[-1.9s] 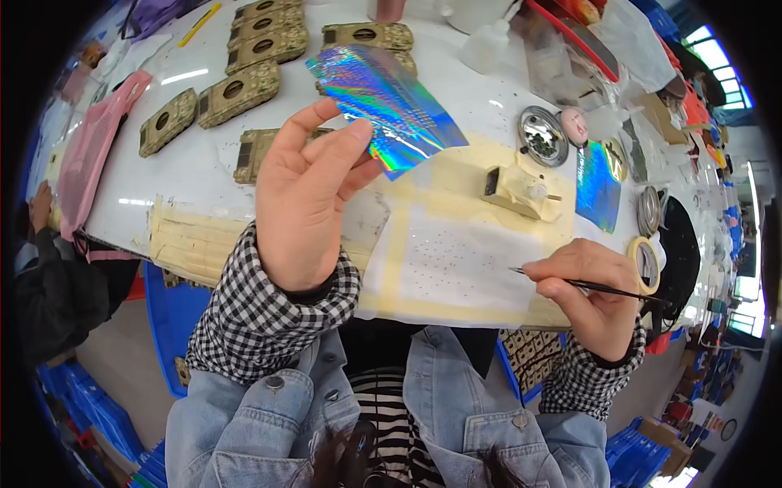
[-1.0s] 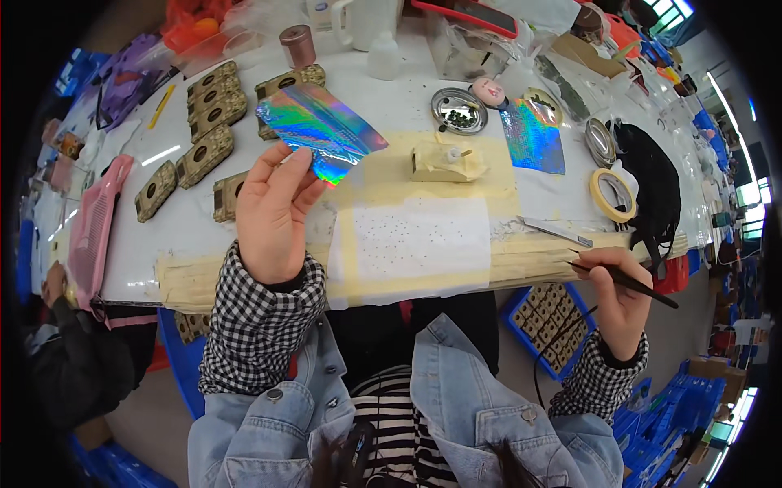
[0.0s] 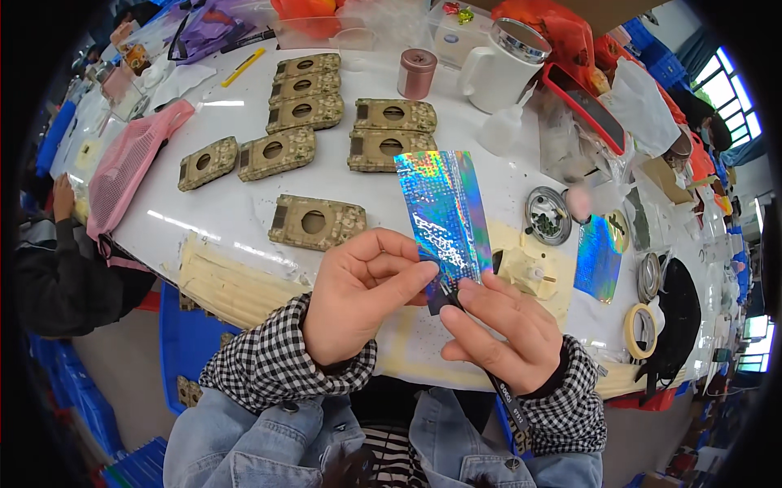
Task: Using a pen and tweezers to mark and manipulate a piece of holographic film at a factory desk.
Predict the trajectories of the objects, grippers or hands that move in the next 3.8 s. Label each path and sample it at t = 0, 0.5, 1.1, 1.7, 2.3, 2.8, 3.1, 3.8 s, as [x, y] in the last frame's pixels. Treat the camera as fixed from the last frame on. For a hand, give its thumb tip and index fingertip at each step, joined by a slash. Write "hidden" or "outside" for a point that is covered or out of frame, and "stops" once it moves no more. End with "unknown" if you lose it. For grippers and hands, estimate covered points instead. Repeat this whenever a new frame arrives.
black tweezers: [486, 361] [486, 364] [493, 357] [499, 351] [488, 370] [495, 366] [500, 363] [487, 372]
left hand: [424, 271]/[421, 256] [423, 273]/[419, 242] stops

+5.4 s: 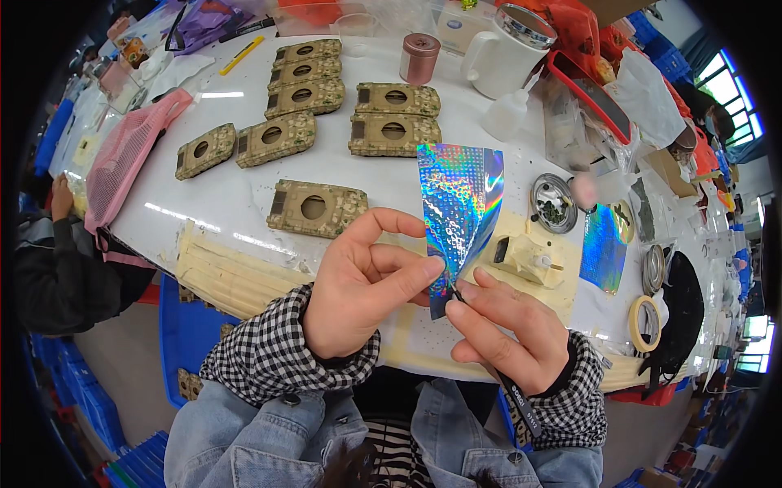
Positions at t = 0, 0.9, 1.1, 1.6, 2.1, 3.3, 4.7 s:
black tweezers: [497, 365] [479, 348] [478, 352] [482, 354] [486, 354] [480, 352] [514, 356]
right hand: [448, 353]/[453, 305] [449, 334]/[440, 302] [452, 332]/[442, 312] [455, 335]/[449, 316] [460, 338]/[456, 323] [452, 353]/[453, 326] [551, 417]/[481, 312]

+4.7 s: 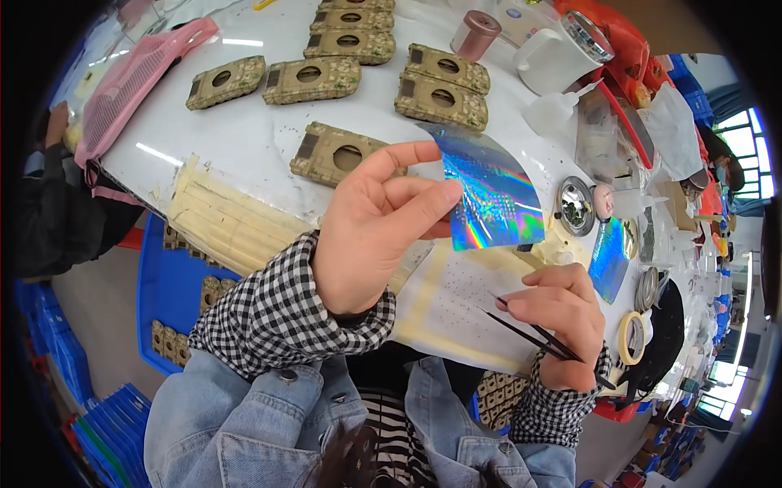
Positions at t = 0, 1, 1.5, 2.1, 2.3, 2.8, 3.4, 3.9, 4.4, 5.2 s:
holographic film sheet: [489, 189] [515, 207] [511, 200] [506, 205] [507, 202] [505, 202] [508, 206] [505, 204] [501, 196] [484, 182]
black tweezers: [550, 346] [542, 339] [543, 338] [522, 346] [524, 346] [522, 348] [528, 350] [547, 340] [558, 336] [517, 344]
left hand: [451, 185]/[440, 156] [476, 244]/[472, 205] [475, 244]/[471, 206] [474, 239]/[470, 205] [474, 239]/[469, 202] [473, 241]/[469, 204] [474, 243]/[471, 204] [474, 246]/[470, 204] [458, 209]/[447, 177] [438, 175]/[420, 146]
right hand: [580, 408]/[517, 298] [495, 310]/[510, 278] [497, 309]/[514, 273] [492, 308]/[507, 280] [492, 307]/[507, 279] [492, 308]/[504, 279] [490, 310]/[506, 281] [498, 311]/[513, 280] [508, 313]/[525, 279] [487, 317]/[492, 302]

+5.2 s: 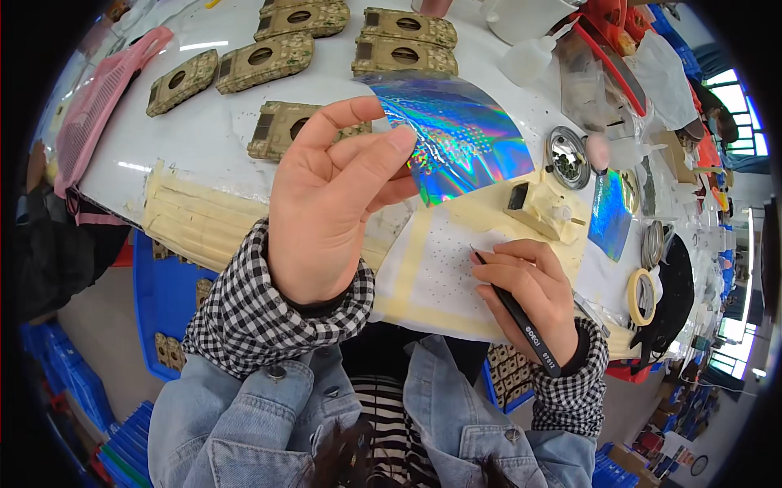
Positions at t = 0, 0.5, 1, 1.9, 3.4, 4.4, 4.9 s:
holographic film sheet: [456, 134] [458, 134] [480, 148] [480, 148] [463, 151] [464, 156] [464, 159]
black tweezers: [518, 314] [540, 306] [585, 323] [552, 297] [547, 305] [538, 315] [546, 316]
left hand: [398, 132]/[380, 107] [399, 132]/[383, 107] [429, 174]/[433, 145] [451, 216]/[448, 167] [450, 217]/[431, 160] [449, 217]/[435, 159] [452, 220]/[439, 154]
right hand: [482, 286]/[485, 269] [489, 286]/[502, 271] [511, 318]/[538, 249] [483, 290]/[496, 227] [480, 283]/[494, 230] [478, 288]/[493, 239] [481, 292]/[494, 243]

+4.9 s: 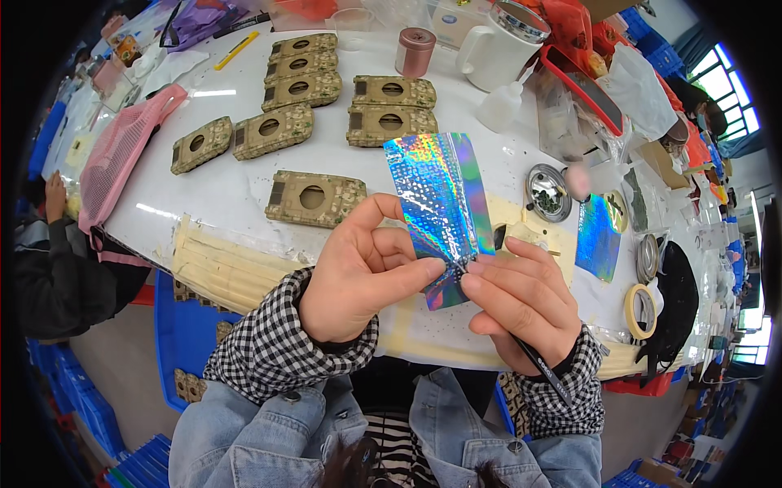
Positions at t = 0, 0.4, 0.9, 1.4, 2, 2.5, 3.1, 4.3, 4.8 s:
holographic film sheet: [441, 212] [421, 190] [416, 189] [418, 192] [443, 205] [439, 207] [438, 212] [430, 212] [428, 211]
black tweezers: [518, 338] [540, 345] [511, 340] [518, 336] [554, 328] [527, 317] [527, 322] stops
left hand: [434, 265]/[422, 210] [414, 236]/[399, 191] [409, 230]/[393, 188] [410, 227]/[392, 187] [428, 259]/[431, 216] [429, 261]/[434, 217] [431, 263]/[423, 212] stops
right hand: [462, 323]/[465, 282] [486, 340]/[489, 298] [473, 321]/[474, 291] [480, 317]/[479, 290] [486, 331]/[501, 264] [466, 317]/[472, 266] [464, 321]/[466, 273] stops

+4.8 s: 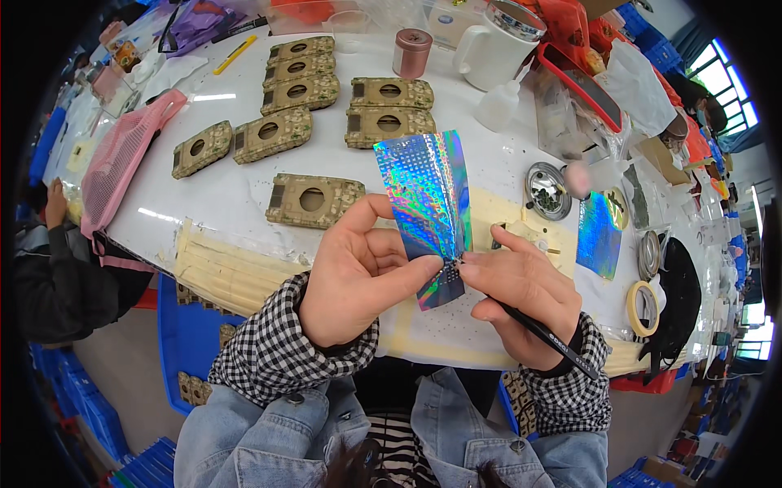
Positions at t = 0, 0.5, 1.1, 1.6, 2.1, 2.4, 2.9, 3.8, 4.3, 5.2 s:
holographic film sheet: [428, 211] [427, 213] [428, 216] [429, 215] [430, 214] [429, 215] [420, 207] [428, 213] [437, 216] [405, 187]
black tweezers: [530, 322] [529, 321] [531, 321] [530, 322] [516, 341] [501, 351] [502, 356] [496, 357] [496, 361] [514, 361]
left hand: [431, 262]/[418, 212] [431, 263]/[416, 215] [431, 263]/[420, 213] [432, 263]/[420, 214] [433, 268]/[416, 218] [431, 263]/[419, 218] [433, 271]/[409, 219] [433, 267]/[423, 218] [432, 266]/[423, 220] [401, 211]/[384, 183]
right hand: [463, 315]/[465, 271] [462, 314]/[463, 270] [462, 316]/[466, 270] [461, 317]/[464, 271] [454, 318]/[459, 278] [447, 325]/[457, 280] [447, 327]/[455, 286] [445, 330]/[454, 290] [447, 333]/[458, 288] [473, 344]/[473, 318]

